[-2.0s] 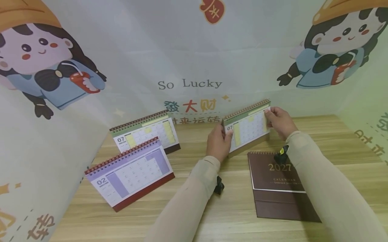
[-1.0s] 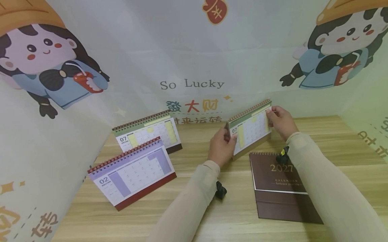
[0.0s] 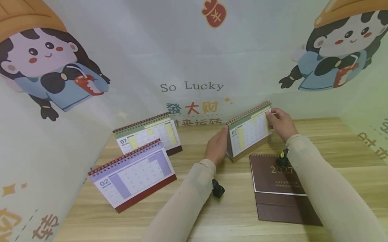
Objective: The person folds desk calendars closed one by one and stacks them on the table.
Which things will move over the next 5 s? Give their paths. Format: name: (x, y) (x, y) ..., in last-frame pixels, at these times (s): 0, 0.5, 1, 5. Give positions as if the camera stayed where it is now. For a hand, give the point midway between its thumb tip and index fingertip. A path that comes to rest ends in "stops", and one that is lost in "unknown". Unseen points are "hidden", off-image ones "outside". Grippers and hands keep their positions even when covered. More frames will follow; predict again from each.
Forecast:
left hand: (218, 126) (215, 119) (225, 118) (227, 120)
right hand: (257, 113) (257, 113) (257, 113) (273, 110)

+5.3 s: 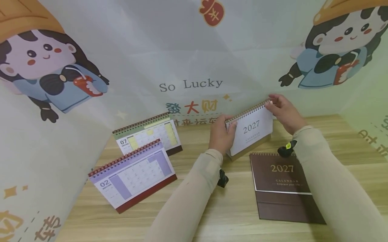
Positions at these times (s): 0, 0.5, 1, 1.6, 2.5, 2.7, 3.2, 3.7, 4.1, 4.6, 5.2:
white 2027 desk calendar with tan base: (250, 129) (249, 129) (249, 129) (249, 129) (248, 119) (246, 118) (234, 125) (226, 133) (222, 147) (222, 158) (223, 164)
left hand: (227, 119) (226, 119) (223, 127) (224, 131) (222, 119) (220, 120) (208, 122) (198, 126) (192, 135) (192, 144) (192, 148)
right hand: (257, 101) (250, 110) (249, 111) (248, 115) (250, 102) (248, 102) (242, 108) (234, 115) (230, 128) (230, 138) (230, 145)

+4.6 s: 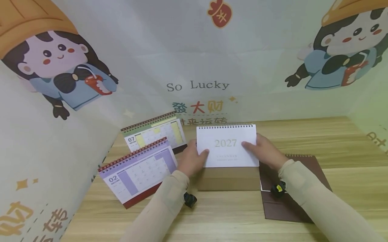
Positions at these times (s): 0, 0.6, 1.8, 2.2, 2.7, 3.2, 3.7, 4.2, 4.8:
white 2027 desk calendar with tan base: (227, 157) (228, 164) (224, 180) stops
left hand: (198, 143) (198, 147) (204, 166) (210, 158) (208, 160) unknown
right hand: (235, 138) (235, 144) (234, 156) (222, 154) stops

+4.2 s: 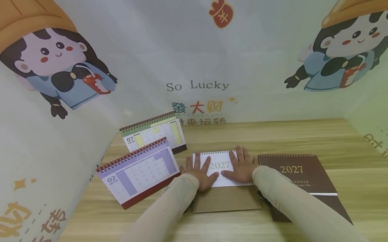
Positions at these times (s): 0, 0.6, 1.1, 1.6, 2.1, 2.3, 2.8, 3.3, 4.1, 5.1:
white 2027 desk calendar with tan base: (224, 180) (224, 180) (224, 179) (226, 174) (234, 171) (238, 170) (262, 172) (281, 180) (294, 184) (299, 185)

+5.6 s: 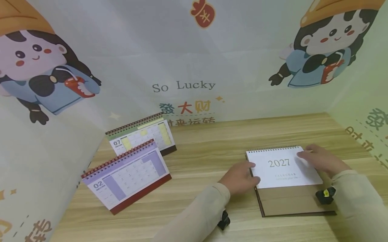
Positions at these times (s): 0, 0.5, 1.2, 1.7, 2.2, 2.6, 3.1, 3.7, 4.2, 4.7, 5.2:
left hand: (247, 167) (206, 155) (158, 152) (86, 161) (79, 179) (98, 179) (103, 181) (104, 180) (104, 180) (105, 176) (105, 175)
right hand: (290, 148) (251, 141) (209, 143) (184, 147) (169, 148) (154, 152) (153, 155) (154, 156) stops

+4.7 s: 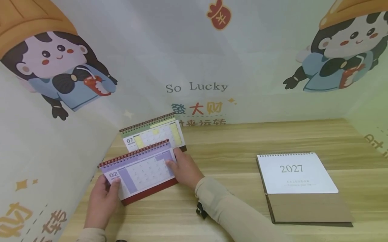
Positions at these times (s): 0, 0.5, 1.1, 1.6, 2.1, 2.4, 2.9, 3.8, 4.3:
left hand: (117, 173) (118, 171) (119, 166) (119, 165) (120, 161) (121, 160) stops
right hand: (166, 157) (166, 157) (166, 159) (166, 159) (165, 161) (165, 162) (165, 164) stops

